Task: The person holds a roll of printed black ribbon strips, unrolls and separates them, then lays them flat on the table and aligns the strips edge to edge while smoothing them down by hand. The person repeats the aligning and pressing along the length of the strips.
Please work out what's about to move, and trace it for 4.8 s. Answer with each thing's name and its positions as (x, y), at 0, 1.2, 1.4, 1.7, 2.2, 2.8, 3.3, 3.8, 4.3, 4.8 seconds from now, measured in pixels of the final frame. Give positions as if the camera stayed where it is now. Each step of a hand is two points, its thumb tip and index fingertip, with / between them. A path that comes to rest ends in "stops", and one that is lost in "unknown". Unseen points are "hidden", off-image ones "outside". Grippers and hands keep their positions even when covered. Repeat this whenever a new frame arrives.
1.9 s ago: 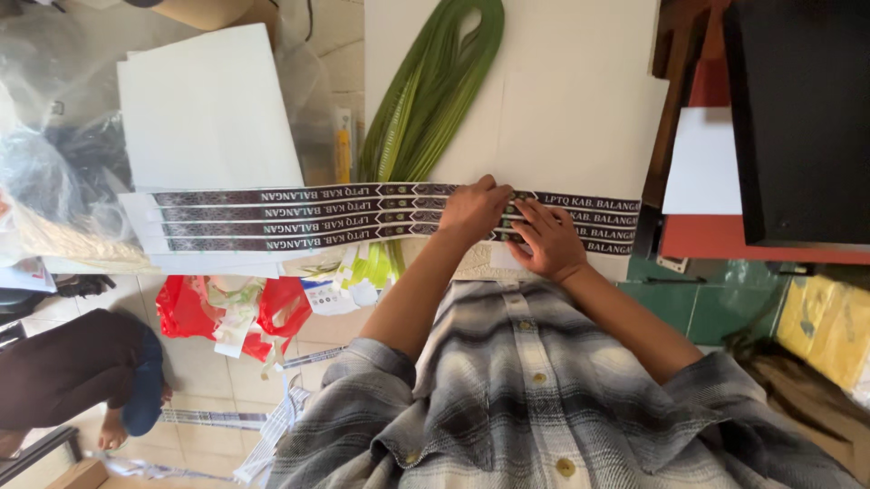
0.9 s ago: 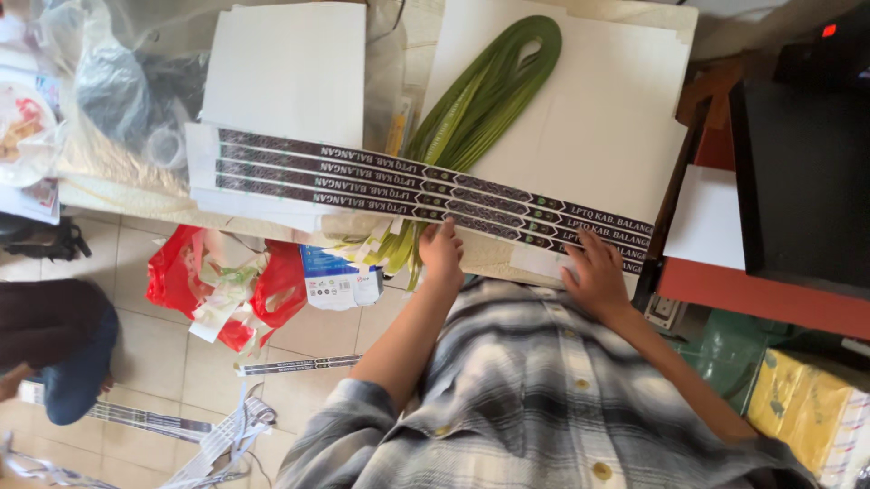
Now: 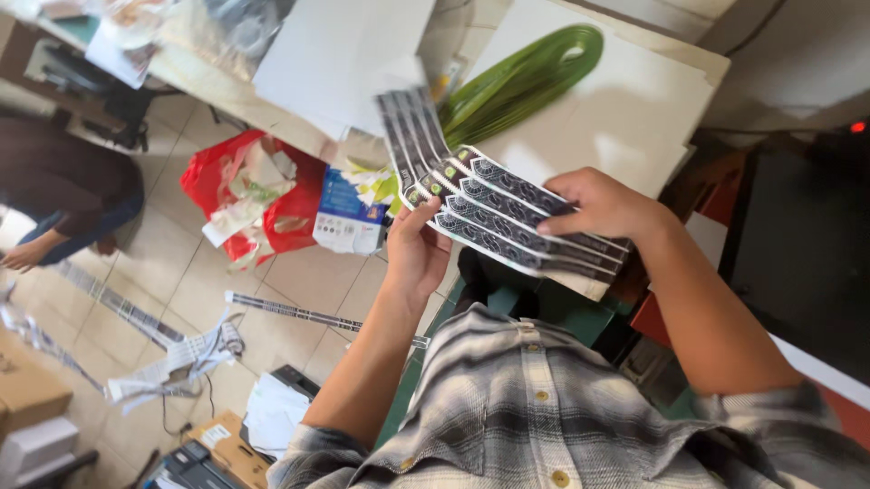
sheet of black printed ribbon strips: (492, 215) (541, 246) (548, 262) (533, 269) (515, 276) (519, 277) (529, 282) (533, 280) (534, 265) (544, 255)
left hand: (433, 205)/(433, 183) (540, 273)/(546, 259) (530, 269)/(541, 261) (506, 262)/(513, 248) (510, 283)/(507, 256) (540, 330)/(536, 287) (491, 265)/(498, 254) (512, 321)/(525, 305) (516, 316)/(528, 297) (471, 265)/(517, 278)
right hand: (543, 233)/(534, 216) (564, 274)/(549, 244) (573, 288)/(555, 256) (578, 293)/(569, 271) (564, 289)/(546, 275) (571, 282)/(544, 253) (585, 336)/(546, 285) (703, 264)/(557, 217) (603, 264)/(561, 203) (607, 253)/(563, 190)

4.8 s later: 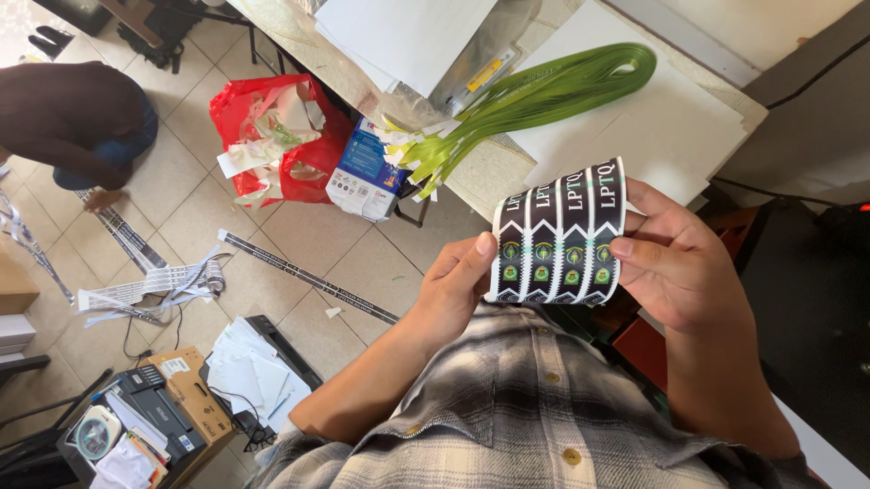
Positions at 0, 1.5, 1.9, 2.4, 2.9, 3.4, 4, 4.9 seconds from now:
sheet of black printed ribbon strips: (559, 239) (500, 221) (492, 184) (527, 149) (488, 141) (494, 152) (468, 155) (466, 162)
left hand: (488, 232)/(525, 259) (380, 163)/(446, 145) (328, 52)/(359, 43) (367, 23)/(369, 4) outside outside (416, 125)/(424, 91) (407, 127)/(414, 97)
right hand: (620, 248)/(593, 181) (558, 287)/(552, 272) (650, 302)/(641, 271) (674, 275)/(688, 282) (603, 249)/(628, 253) (594, 232)/(626, 216) (477, 158)/(497, 142) (472, 142)/(471, 145)

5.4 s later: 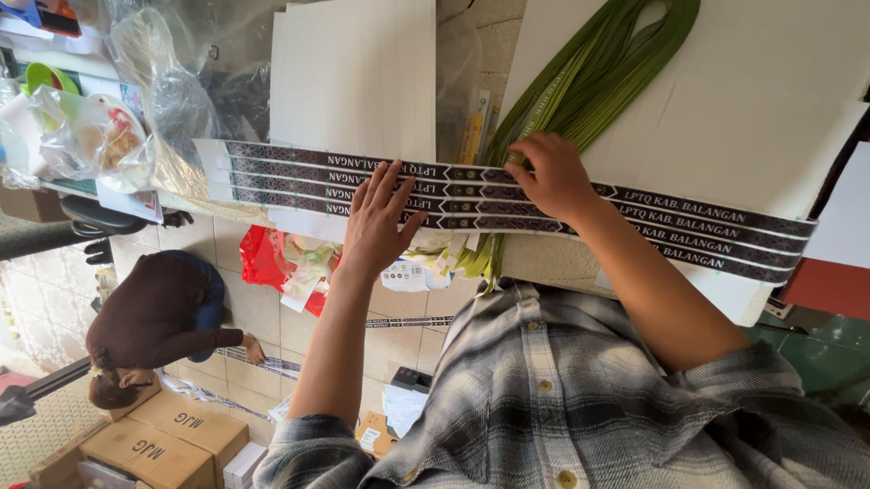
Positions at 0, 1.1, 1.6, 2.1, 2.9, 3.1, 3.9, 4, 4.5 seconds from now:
sheet of black printed ribbon strips: (498, 201) (533, 186) (570, 189) (569, 195) (566, 208) stops
left hand: (423, 212)/(409, 177) (484, 205)/(489, 207) (506, 198)/(512, 207) (520, 203)/(524, 205) (573, 231)/(579, 227) (550, 227)/(553, 218) (578, 232)/(578, 224) (576, 232)/(579, 226) (547, 230)/(547, 219)
right hand: (508, 167)/(513, 152) (655, 237)/(690, 214) (723, 238)/(774, 216) (593, 239)/(604, 193) (581, 242)/(578, 192) (578, 241)/(578, 191) (580, 238)/(578, 195) (580, 238)/(577, 196) (574, 223)/(577, 181)

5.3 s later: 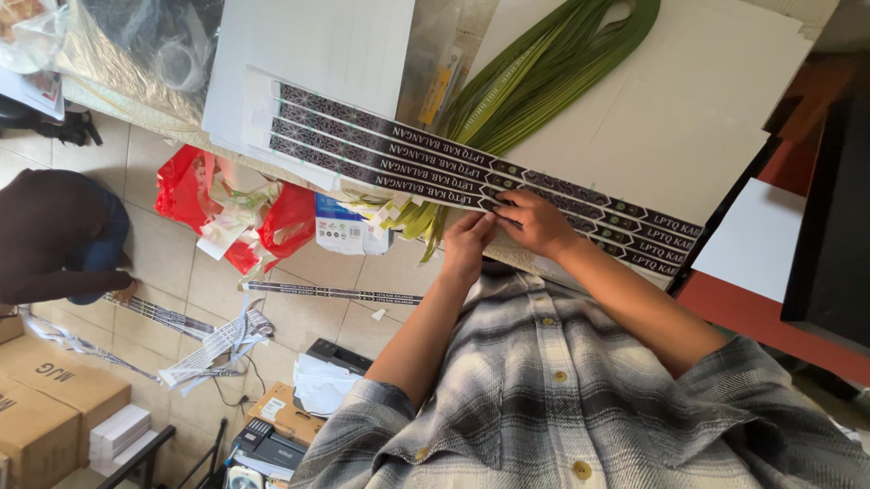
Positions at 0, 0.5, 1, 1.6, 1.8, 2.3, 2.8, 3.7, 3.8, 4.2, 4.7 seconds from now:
sheet of black printed ribbon strips: (506, 185) (499, 187) (514, 194) (522, 193) (523, 195) (522, 194) (518, 183) (522, 189) (518, 188) (516, 194) (515, 194)
left hand: (494, 206)/(498, 200) (498, 210)/(500, 212) (510, 214)/(514, 218) (536, 227)/(520, 166) (534, 231)/(516, 167) (514, 235)/(508, 164) (513, 223)/(504, 147) (495, 240)/(502, 198) (493, 242)/(498, 200) stops
right hand: (492, 220)/(487, 203) (501, 182)/(507, 153) (514, 163)/(515, 159) (529, 167)/(527, 166) (530, 188)/(531, 187) (510, 257)/(511, 250) (501, 252)/(503, 244) (515, 225)/(526, 206) (514, 214)/(523, 196) (508, 219)/(511, 209) (508, 220)/(509, 210)

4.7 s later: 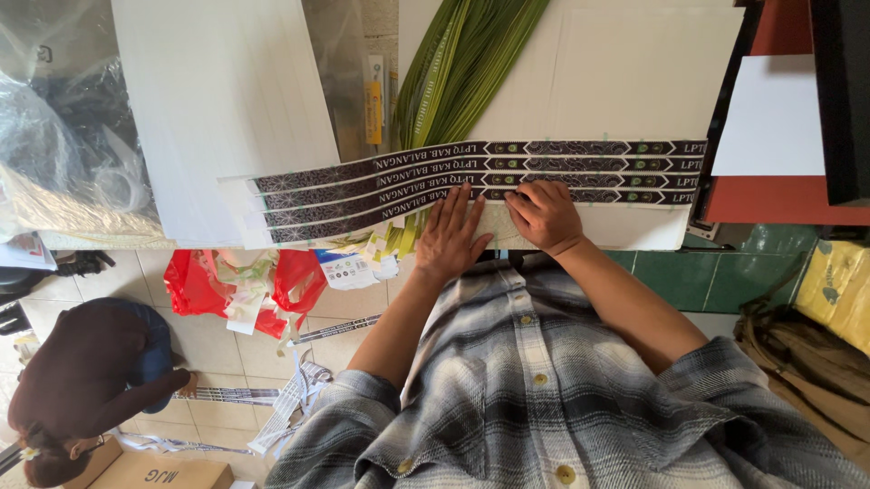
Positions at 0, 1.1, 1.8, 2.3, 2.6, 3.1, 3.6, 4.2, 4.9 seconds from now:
left hand: (496, 230)/(484, 189) (491, 188)/(489, 185) (494, 198)/(493, 188) (485, 206)/(475, 208) (493, 218)/(495, 206) (496, 217)/(494, 198) (494, 202)/(493, 197) (497, 196)/(492, 195) (493, 198)/(498, 191)

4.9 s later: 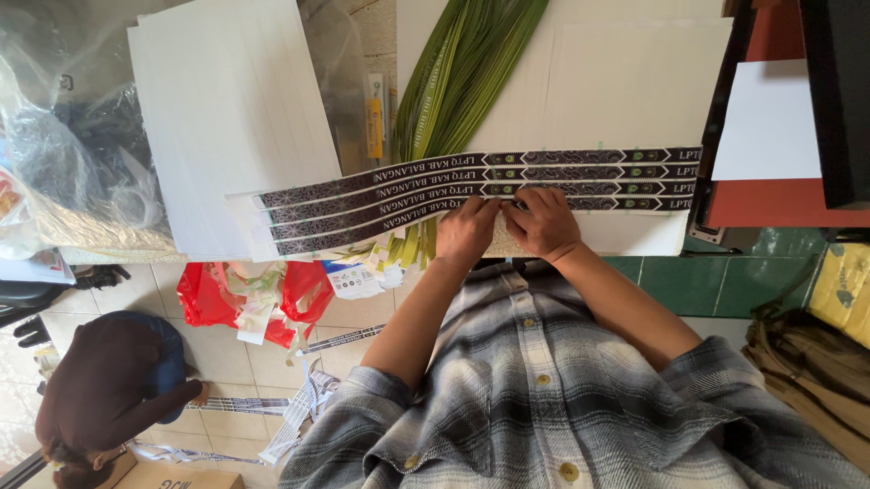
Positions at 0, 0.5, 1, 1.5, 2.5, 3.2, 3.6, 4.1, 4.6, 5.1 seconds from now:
left hand: (495, 207)/(500, 199) (492, 209)/(501, 196) (501, 204)/(494, 187) (507, 179)/(505, 177) (499, 211)/(501, 205) (499, 212)/(500, 205) (500, 213)/(501, 206) (493, 199)/(496, 188) (497, 187)/(497, 173) (497, 186)/(498, 184)

